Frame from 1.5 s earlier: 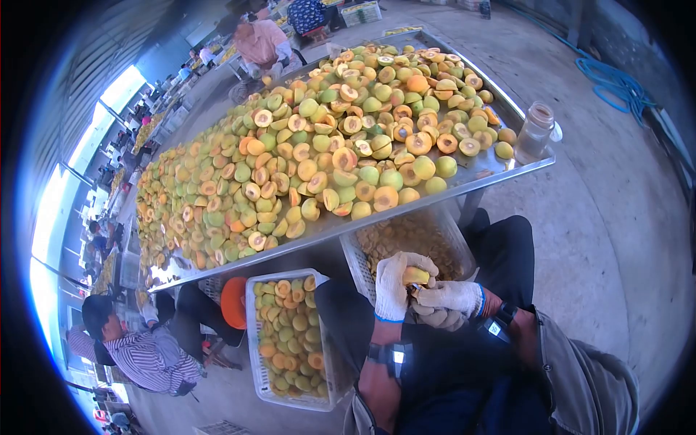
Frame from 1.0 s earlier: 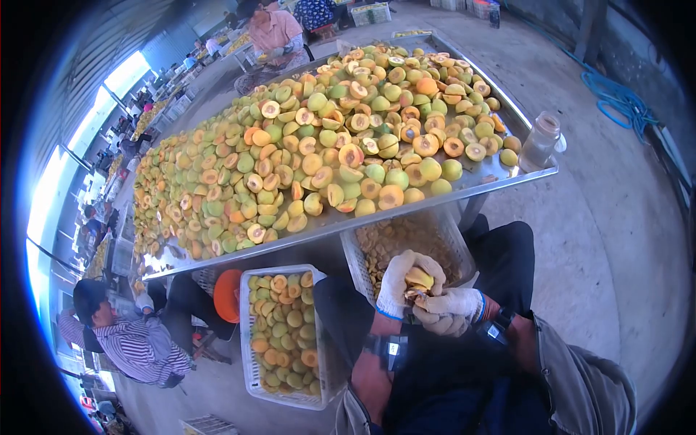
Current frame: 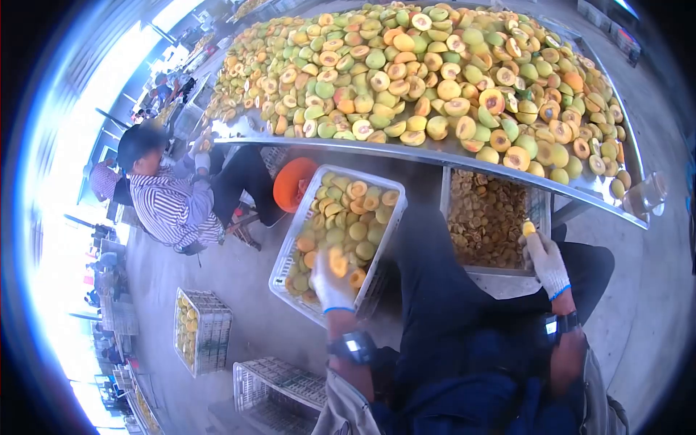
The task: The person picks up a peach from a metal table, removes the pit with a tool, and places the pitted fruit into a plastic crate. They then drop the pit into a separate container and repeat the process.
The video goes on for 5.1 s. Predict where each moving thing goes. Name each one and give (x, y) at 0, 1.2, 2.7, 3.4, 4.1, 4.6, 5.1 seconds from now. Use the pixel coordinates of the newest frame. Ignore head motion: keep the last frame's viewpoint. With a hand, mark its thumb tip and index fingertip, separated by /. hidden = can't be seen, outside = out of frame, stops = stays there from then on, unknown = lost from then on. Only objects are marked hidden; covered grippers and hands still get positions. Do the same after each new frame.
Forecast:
metal pitting tool: (529, 229) (530, 228) (555, 211) (533, 222) (533, 235) (531, 246) (545, 224)
yellow peach half: (517, 159) (517, 159) (542, 197) (533, 204) (541, 222) (540, 225) (508, 216)
left hand: (335, 258)/(333, 246) (349, 240)/(346, 235) (531, 175)/(541, 176) (511, 174)/(530, 185) (528, 185)/(546, 221) (535, 189)/(548, 228) (487, 193)/(508, 195)
right hand: (532, 235)/(524, 245) (526, 227)/(526, 235) (559, 220)/(550, 218) (536, 228)/(529, 230) (537, 239)/(531, 267) (539, 244)/(536, 271) (549, 228)/(541, 249)

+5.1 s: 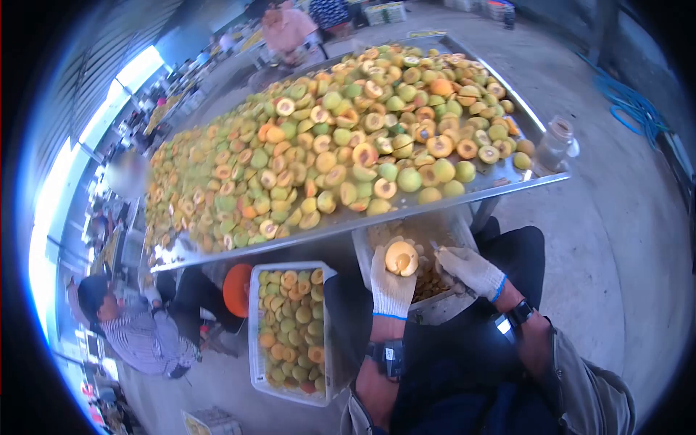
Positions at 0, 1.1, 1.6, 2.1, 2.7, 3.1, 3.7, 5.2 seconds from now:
metal pitting tool: (438, 249) (436, 257) (445, 252) (449, 255) (436, 254) (438, 270) (425, 270) (429, 290)
yellow peach half: (385, 188) (385, 188) (385, 188) (396, 187) (414, 259) (415, 262) (415, 265) (432, 278)
left hand: (375, 247)/(396, 239) (284, 376)/(283, 377) (377, 196)/(366, 197) (400, 190)/(385, 179) (405, 247)/(424, 236) (380, 252)/(413, 246) (381, 249)/(414, 247) (432, 249)/(445, 280)
right hand: (442, 251)/(446, 271) (429, 259)/(432, 275) (442, 257)/(443, 273) (446, 260)/(446, 272) (430, 264)/(428, 247) (431, 285)/(434, 272) (424, 279)/(432, 268) (434, 291)/(446, 311)

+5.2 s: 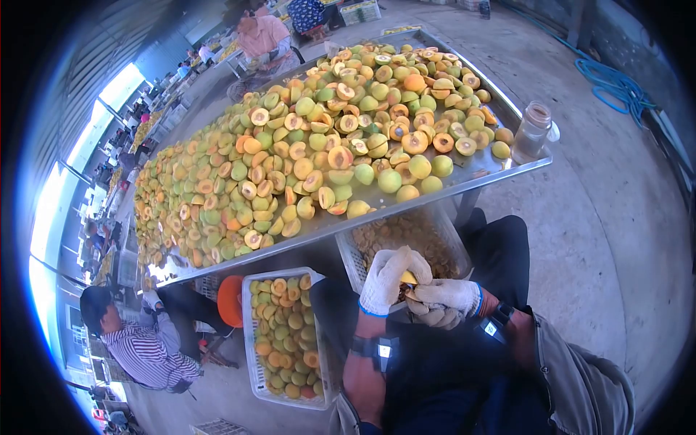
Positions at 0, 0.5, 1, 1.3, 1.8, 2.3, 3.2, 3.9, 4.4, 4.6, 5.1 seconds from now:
metal pitting tool: (408, 290) (406, 300) (416, 247) (427, 247) (419, 251) (419, 254) (437, 245) (412, 245) (395, 244) (392, 246) (391, 254)
yellow peach half: (408, 279) (409, 290) (339, 277) (286, 344) hidden hidden hidden hidden hidden hidden hidden
yellow peach half: (326, 198) (326, 198) (326, 198) (326, 198) (326, 198) (326, 198) (327, 194) (367, 221) (379, 238) (378, 241) (380, 246)
left hand: (405, 250)/(422, 279) (414, 266)/(421, 292) (311, 262)/(337, 258) (276, 334)/(276, 330) (307, 394)/(306, 395) (320, 395)/(319, 396) (328, 185)/(317, 198) (346, 215)/(363, 201) (362, 230)/(376, 218) (354, 231)/(373, 224) (342, 236)/(374, 225)
right hand: (413, 291)/(426, 310) (409, 302)/(426, 321) (416, 251)/(421, 272) (427, 242)/(429, 260) (418, 247)/(422, 264) (417, 249)/(422, 267) (431, 250)/(433, 263) (417, 255)/(419, 252) (399, 253)/(407, 256) (395, 256)/(398, 251) (391, 264)/(400, 252)

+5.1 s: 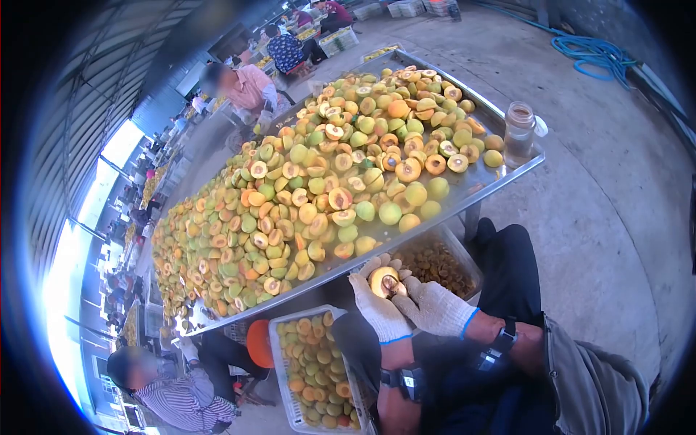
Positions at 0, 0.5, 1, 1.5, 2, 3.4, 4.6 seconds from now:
metal pitting tool: (396, 287) (393, 297) (396, 305) (402, 308) (408, 311) (433, 267) (423, 278)
yellow peach half: (384, 282) (382, 291) (382, 296) (391, 296) (398, 304) (342, 302) hidden
left hand: (347, 278)/(376, 263) (350, 283)/(378, 273) (350, 285)/(385, 279) (361, 281)/(398, 284) (383, 284)/(410, 297) (339, 307)/(332, 295) (342, 413)/(340, 412)
right hand: (396, 297)/(405, 283) (394, 308)/(403, 288) (396, 317)/(400, 316) (398, 317)/(406, 325) (404, 318)/(415, 340) (433, 264)/(439, 281) (418, 280)/(424, 293)

